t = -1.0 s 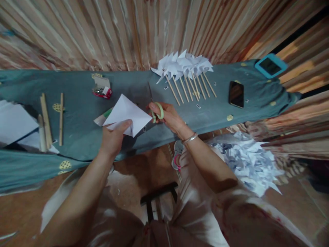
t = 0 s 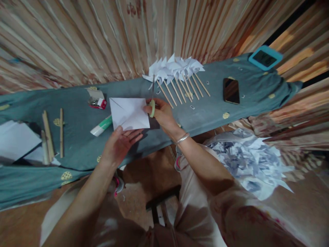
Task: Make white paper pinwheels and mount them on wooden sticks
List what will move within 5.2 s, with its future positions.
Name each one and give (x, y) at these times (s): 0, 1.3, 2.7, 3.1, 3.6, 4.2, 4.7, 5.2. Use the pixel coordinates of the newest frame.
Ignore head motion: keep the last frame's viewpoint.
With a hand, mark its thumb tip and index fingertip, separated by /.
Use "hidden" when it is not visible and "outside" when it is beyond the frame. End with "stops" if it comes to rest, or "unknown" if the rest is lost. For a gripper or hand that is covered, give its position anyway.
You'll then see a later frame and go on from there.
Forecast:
white paper square: (130, 113) (113, 113) (114, 114) (113, 114) (117, 115) (119, 116) stops
green-handled scissors: (153, 100) (139, 137) (142, 137) (141, 136) stops
left hand: (123, 122)/(131, 128) (110, 116)/(117, 110) (110, 117)/(116, 111) (109, 118)/(114, 111) (113, 119)/(118, 112) (116, 119)/(120, 113) stops
right hand: (139, 103)/(145, 103) (136, 146)/(139, 146) (137, 149)/(140, 144) (137, 151)/(140, 144) (136, 151)/(139, 143) (135, 148)/(139, 144) stops

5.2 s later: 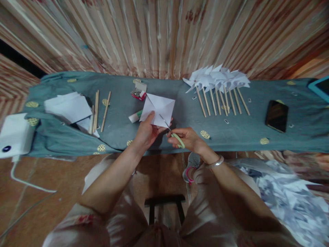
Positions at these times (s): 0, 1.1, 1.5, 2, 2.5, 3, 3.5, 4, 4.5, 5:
white paper square: (158, 110) (154, 107) (153, 106) (167, 120) (171, 119) (169, 112) (162, 113) (151, 107) stops
green-handled scissors: (172, 132) (174, 134) (182, 132) (195, 114) (194, 114) (191, 113) (184, 115) (176, 128) (172, 133) (171, 133)
left hand: (155, 112)/(159, 108) (152, 109)/(155, 104) (150, 108)/(152, 102) (165, 119)/(166, 116) (164, 112)/(170, 112) (176, 123)/(176, 118) (159, 114)/(161, 109) (146, 107)/(149, 101) stops
right hand: (166, 143)/(168, 139) (169, 144)/(171, 143) (180, 139)/(180, 141) (184, 118)/(187, 116) (181, 122)/(186, 115) (179, 115)/(185, 113) (172, 120)/(177, 116) (170, 133)/(171, 134) (168, 139)/(169, 142) (167, 139)/(170, 145)

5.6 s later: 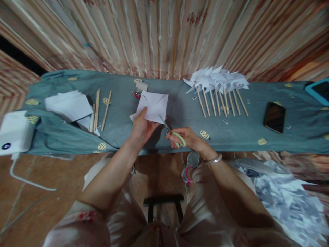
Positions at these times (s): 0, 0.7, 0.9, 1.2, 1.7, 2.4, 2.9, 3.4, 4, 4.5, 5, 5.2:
white paper square: (153, 107) (152, 107) (152, 108) (155, 109) (155, 109) (157, 110) (158, 111) (157, 111) (157, 111) (157, 110) (153, 108) (161, 112)
green-handled scissors: (172, 132) (173, 132) (173, 132) (173, 132) (173, 132) (173, 131) (172, 131) (172, 131) (172, 131) (172, 131) (187, 123) (192, 118)
left hand: (148, 108)/(151, 102) (147, 108)/(152, 101) (147, 108)/(150, 101) (150, 109)/(154, 103) (150, 109)/(154, 103) (152, 111)/(157, 104) (153, 112)/(158, 105) (153, 111)/(157, 105) (153, 111)/(157, 105) (152, 111)/(156, 104) (149, 109)/(151, 104) (155, 111)/(159, 109)
right hand: (168, 137)/(171, 144) (168, 139)/(169, 140) (168, 139)/(169, 140) (167, 139)/(169, 140) (167, 140)/(169, 140) (167, 138)/(168, 139) (167, 138)/(168, 139) (167, 137)/(168, 139) (166, 138)/(168, 138) (166, 140)/(168, 139) (183, 130)/(185, 122) (191, 125)/(192, 116)

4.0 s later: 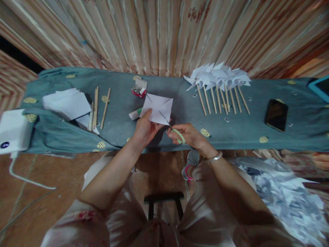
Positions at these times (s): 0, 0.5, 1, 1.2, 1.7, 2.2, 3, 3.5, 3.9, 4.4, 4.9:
white paper square: (157, 109) (156, 108) (152, 106) (160, 110) (175, 120) (175, 124) (171, 124) stops
green-handled scissors: (172, 129) (172, 129) (186, 122) (191, 117) (193, 114) (196, 114) stops
green and white glue stick: (140, 112) (140, 112) (140, 112) (140, 112) (140, 112) (140, 112) (140, 112) (140, 112) (140, 112) (145, 111) (167, 118)
white glue stick cap: (133, 115) (133, 115) (133, 115) (133, 115) (133, 115) (133, 115) (133, 115) (133, 115) (134, 116) (135, 117) (155, 125)
left hand: (152, 109)/(157, 103) (151, 108)/(156, 102) (148, 107)/(151, 102) (155, 109)/(158, 106) (169, 120)/(175, 118) (171, 126)/(173, 125) (162, 133)/(166, 128) (158, 135)/(161, 130) (148, 125)/(149, 113) (143, 115)/(141, 112) (164, 122)/(164, 122)
right hand: (166, 136)/(168, 136) (166, 138)/(168, 138) (183, 128)/(185, 120) (191, 123)/(192, 114) (195, 120)/(195, 116) (174, 119)/(177, 110) (172, 122)/(177, 109) (184, 119)/(187, 106) (179, 118)/(178, 109) (171, 116)/(169, 108) (166, 111)/(165, 115)

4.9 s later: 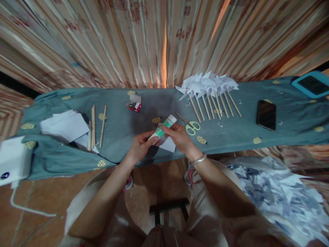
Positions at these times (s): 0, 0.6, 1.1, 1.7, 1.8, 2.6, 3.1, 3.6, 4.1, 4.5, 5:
green and white glue stick: (164, 128) (175, 124) (179, 121) (171, 121) (171, 120) (165, 123) (170, 122) (169, 121) (166, 124) (167, 125) (171, 122)
white glue stick cap: (153, 139) (148, 138) (145, 136) stops
left hand: (160, 137)/(161, 134) (152, 136)/(155, 129) (168, 151)/(171, 141) (173, 156)/(173, 144) stops
right hand: (162, 126)/(161, 128) (176, 114)/(175, 123) (169, 125)/(176, 125) (163, 127)/(171, 124) (163, 128)/(171, 124) (160, 132)/(165, 127) (164, 131)/(169, 127) (163, 129)/(169, 126) (160, 133)/(165, 129) (162, 134)/(166, 129) (165, 132)/(172, 128)

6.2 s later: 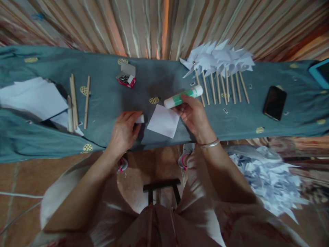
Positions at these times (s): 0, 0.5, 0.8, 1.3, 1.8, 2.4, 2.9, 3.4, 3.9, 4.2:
green and white glue stick: (183, 97) (169, 105) (168, 105) (166, 107) (163, 111) (148, 108) stops
white glue stick cap: (140, 119) (147, 117) (148, 117) (149, 117) (148, 121) (139, 118) (132, 116) stops
left hand: (140, 123)/(144, 114) (150, 122)/(149, 112) (152, 122)/(149, 112) (152, 122)/(150, 112) (155, 123)/(152, 113) (154, 127)/(151, 112) (165, 134)/(167, 132) (166, 140)/(170, 137) stops
right hand: (181, 93)/(180, 100) (166, 104)/(167, 106) (166, 105)/(166, 106) (162, 106)/(162, 108) (155, 112)/(156, 115) (176, 124)/(168, 124) (178, 128)/(169, 124) (173, 134)/(171, 136) (171, 131)/(171, 133) (171, 132)/(171, 132)

